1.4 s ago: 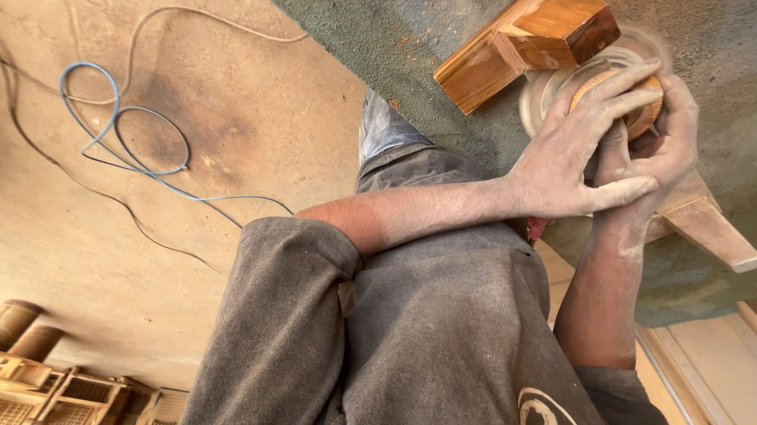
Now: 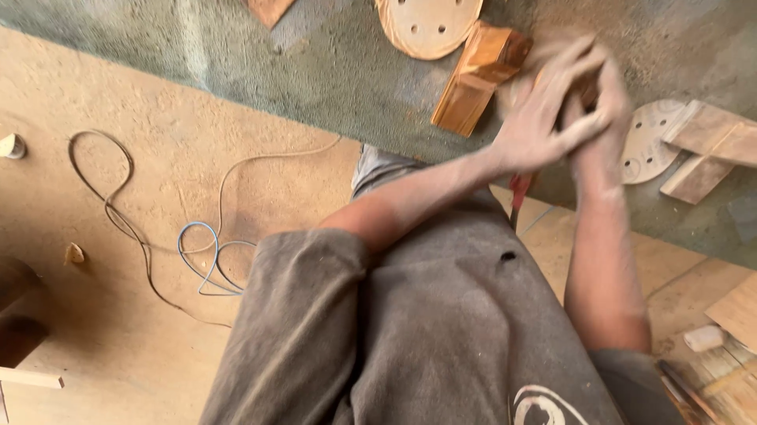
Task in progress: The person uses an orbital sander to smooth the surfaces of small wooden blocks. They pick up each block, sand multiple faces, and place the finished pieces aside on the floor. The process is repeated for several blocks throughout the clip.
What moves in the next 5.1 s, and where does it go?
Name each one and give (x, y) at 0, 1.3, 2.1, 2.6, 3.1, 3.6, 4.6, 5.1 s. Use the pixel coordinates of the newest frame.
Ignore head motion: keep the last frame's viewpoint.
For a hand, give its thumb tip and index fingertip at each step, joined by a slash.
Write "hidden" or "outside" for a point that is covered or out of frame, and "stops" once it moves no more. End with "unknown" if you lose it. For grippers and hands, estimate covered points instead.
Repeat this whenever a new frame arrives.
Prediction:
orange orbital sander: (562, 89) (557, 66) (543, 53) (535, 123) (529, 96) (536, 99) (551, 98) (564, 71)
three-armed wooden block piece: (479, 73) (476, 98) (475, 93) (494, 74) (478, 86) stops
left hand: (600, 123)/(593, 59) (543, 21)/outside (511, 33)/outside (514, 31)/outside (517, 32)/outside (520, 34)/outside (527, 22)/outside (525, 22)/outside
right hand: (566, 78)/(586, 53) (537, 99)/(581, 35) (530, 92)/(571, 31) (510, 142)/(561, 99) (522, 115)/(569, 62) (515, 127)/(565, 81) (525, 117)/(583, 67) (529, 88)/(598, 34)

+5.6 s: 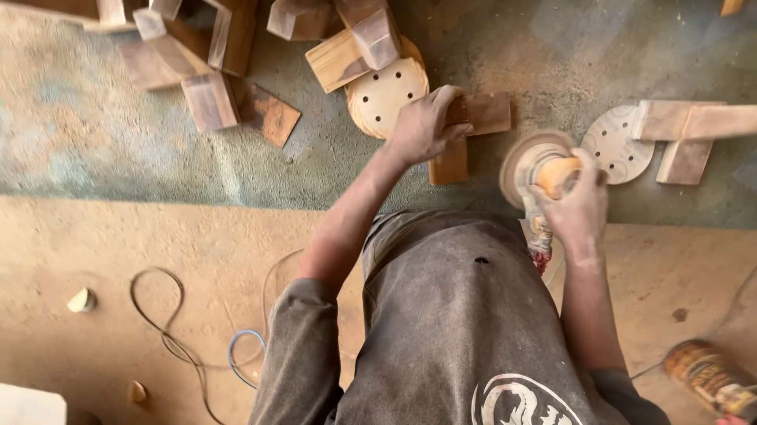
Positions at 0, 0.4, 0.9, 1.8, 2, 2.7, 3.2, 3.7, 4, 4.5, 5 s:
orange orbital sander: (548, 172) (554, 178) (524, 104) (521, 152) (519, 133) (543, 155) (542, 159) (527, 152) (531, 159) (538, 141) (550, 154)
three-armed wooden block piece: (464, 128) (487, 118) (477, 115) (473, 120) (470, 118) (476, 121) (479, 119) (475, 117) (479, 117) stops
left hand: (471, 125)/(460, 91) (484, 164)/(475, 122) (464, 159)/(472, 135) (468, 166)/(464, 131) (466, 155)/(460, 124) (479, 171)/(470, 126) (483, 164)/(474, 122) (484, 165)/(474, 124) (487, 164)/(477, 124) (491, 168)/(485, 126) (494, 165)/(488, 126)
right hand: (529, 191)/(577, 148) (537, 193)/(580, 154) (518, 128)/(533, 76) (523, 175)/(515, 139) (525, 150)/(524, 114) (537, 179)/(555, 142) (539, 179)/(554, 134) (524, 170)/(531, 129) (527, 172)/(539, 123) (526, 172)/(552, 124) (534, 165)/(560, 120)

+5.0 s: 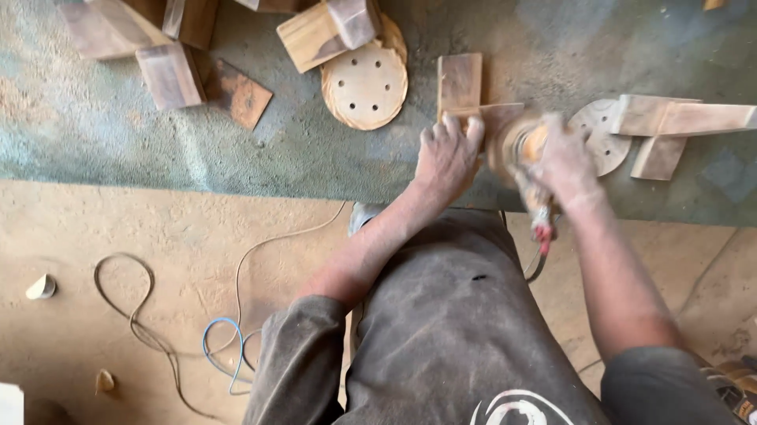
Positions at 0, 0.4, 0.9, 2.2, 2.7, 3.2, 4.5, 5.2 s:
orange orbital sander: (530, 146) (525, 129) (523, 136) (539, 137) (557, 122) (553, 171) (509, 152) (533, 178)
left hand: (475, 156)/(469, 115) (479, 155)/(475, 117) (479, 151)/(473, 112) (473, 160)/(465, 113) (471, 165)/(463, 116) (466, 150)/(457, 118) (467, 150)/(460, 117) (473, 129)/(447, 110)
right hand: (514, 157)/(541, 111) (511, 153)/(540, 114) (517, 121)/(546, 59) (529, 159)/(555, 118) (548, 149)/(565, 96) (536, 187)/(590, 149) (501, 171)/(514, 124) (521, 194)/(548, 148)

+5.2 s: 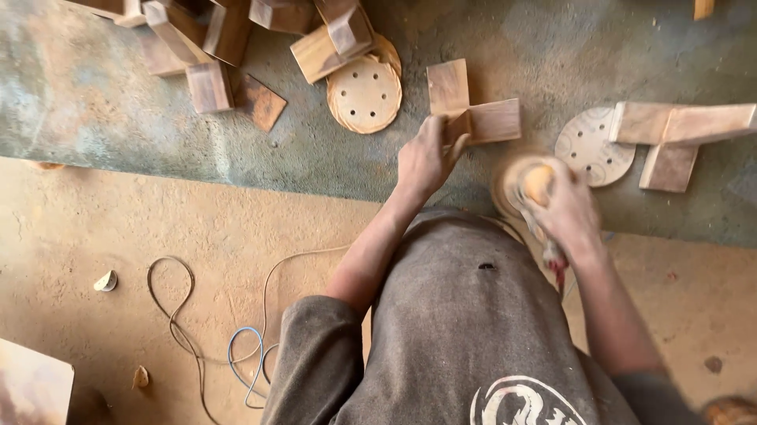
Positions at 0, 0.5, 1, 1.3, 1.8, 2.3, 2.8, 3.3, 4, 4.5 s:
orange orbital sander: (532, 187) (574, 202) (495, 166) (483, 129) (494, 172) (537, 93) (539, 128) (522, 157) (528, 153) (521, 155)
three-armed wooden block piece: (461, 112) (451, 139) (467, 121) (473, 102) (487, 117) (486, 143) (444, 132) (453, 139) (455, 131) (452, 130)
left hand: (466, 136)/(444, 120) (440, 175)/(422, 127) (464, 154)/(459, 128) (475, 157)/(468, 124) (472, 158)/(472, 132) (469, 170)/(472, 134) (450, 164)/(460, 134) (450, 167)/(454, 149) (455, 161)/(453, 141) (454, 160)/(452, 141)
right hand: (520, 203)/(547, 157) (560, 221)/(608, 180) (486, 199)/(504, 144) (478, 160)/(494, 95) (488, 207)/(510, 148) (537, 114)/(567, 54) (521, 153)/(558, 98) (506, 182)/(532, 138) stops

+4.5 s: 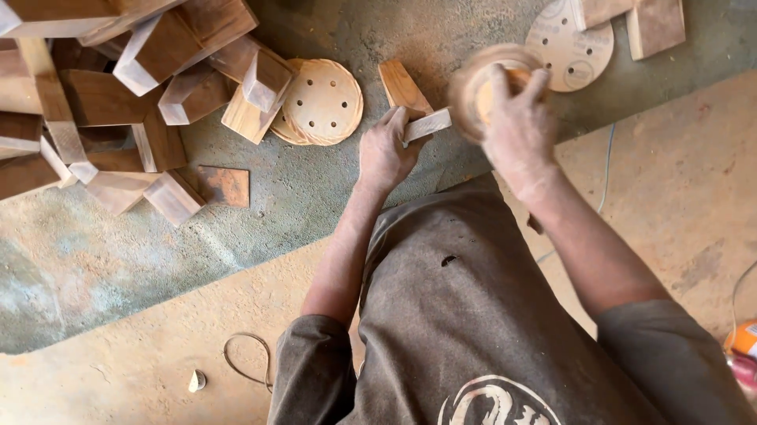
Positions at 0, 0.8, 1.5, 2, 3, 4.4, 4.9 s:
orange orbital sander: (494, 94) (496, 111) (585, 122) (559, 94) (511, 102) (556, 107) (475, 38)
three-armed wooden block piece: (414, 109) (415, 109) (431, 101) (442, 99) (449, 93) (435, 89) (432, 101)
left hand: (432, 137)/(420, 120) (431, 137)/(419, 122) (431, 121)/(424, 110) (419, 141)/(403, 129) (415, 131)/(408, 127) (425, 108)/(417, 90) (430, 84)/(418, 82)
right hand: (497, 124)/(501, 71) (495, 135)/(502, 90) (571, 148)/(623, 103) (551, 131)/(578, 59) (519, 135)/(509, 73) (546, 136)/(566, 73) (489, 70)/(473, 12)

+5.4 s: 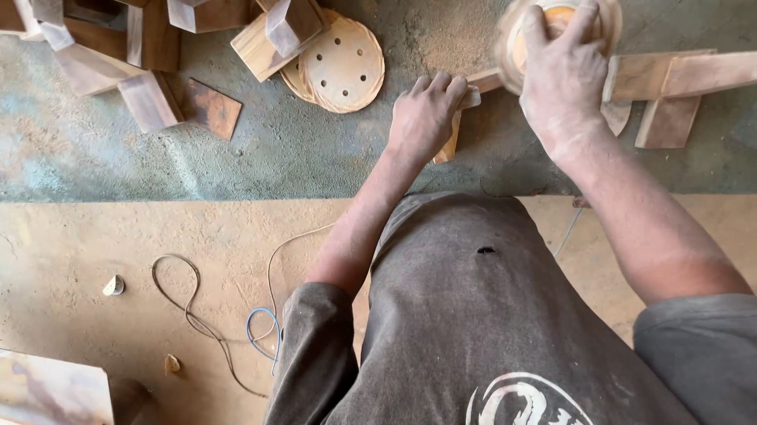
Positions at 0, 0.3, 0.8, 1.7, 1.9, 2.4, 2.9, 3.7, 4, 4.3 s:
orange orbital sander: (554, 33) (526, 80) (534, 82) (582, 143) (568, 139) (501, 121) (548, 143) (487, 88) (478, 138) (517, 119)
three-armed wooden block piece: (464, 104) (463, 113) (465, 107) (446, 107) (443, 114) (442, 116) (455, 114) (441, 122) (440, 134) (453, 117)
left hand: (455, 101)/(455, 91) (458, 105)/(461, 88) (454, 100)/(457, 84) (400, 125)/(395, 102) (405, 138)/(404, 109) (419, 118)/(415, 106) (455, 164)/(427, 111) (446, 75)/(426, 53) (449, 76)/(437, 55) (458, 76)/(438, 52)
right hand: (546, 70)/(543, 10) (522, 113)/(533, 53) (541, 96)/(562, 64) (566, 154)/(629, 120) (553, 156)/(610, 113) (497, 148)/(523, 98) (527, 160)/(585, 114) (476, 111)/(507, 57) (469, 174)/(495, 117) (489, 135)/(552, 95)

